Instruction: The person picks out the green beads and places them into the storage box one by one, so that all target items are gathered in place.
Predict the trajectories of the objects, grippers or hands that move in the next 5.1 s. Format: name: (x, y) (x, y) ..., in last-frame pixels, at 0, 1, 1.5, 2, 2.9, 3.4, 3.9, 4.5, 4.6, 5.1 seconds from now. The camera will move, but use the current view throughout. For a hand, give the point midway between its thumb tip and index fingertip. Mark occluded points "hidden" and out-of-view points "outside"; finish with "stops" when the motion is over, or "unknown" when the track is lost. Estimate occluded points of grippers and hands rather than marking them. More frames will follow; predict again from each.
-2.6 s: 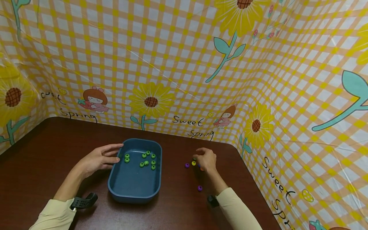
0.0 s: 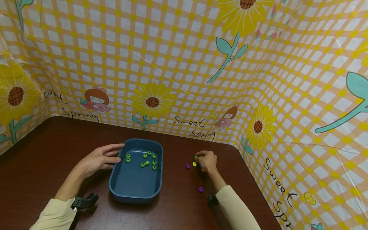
green bead: (196, 158) (184, 151) (175, 150) (169, 150) (154, 154) (152, 158) stops
right hand: (205, 156) (193, 150) (185, 148) (178, 148) (163, 153) (162, 157) stops

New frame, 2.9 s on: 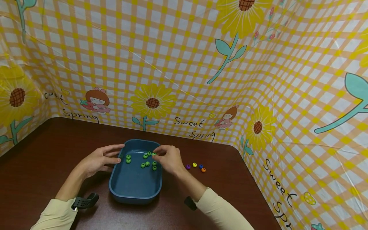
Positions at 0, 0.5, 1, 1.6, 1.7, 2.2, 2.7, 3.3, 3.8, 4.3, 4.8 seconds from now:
green bead: (154, 155) (152, 159) (153, 160) (152, 161) (152, 161) (152, 161) (151, 162) (151, 162) (147, 180) stops
right hand: (163, 154) (162, 158) (162, 158) (162, 159) (162, 160) (162, 160) (162, 161) (162, 162) (161, 162) (161, 162) (163, 157)

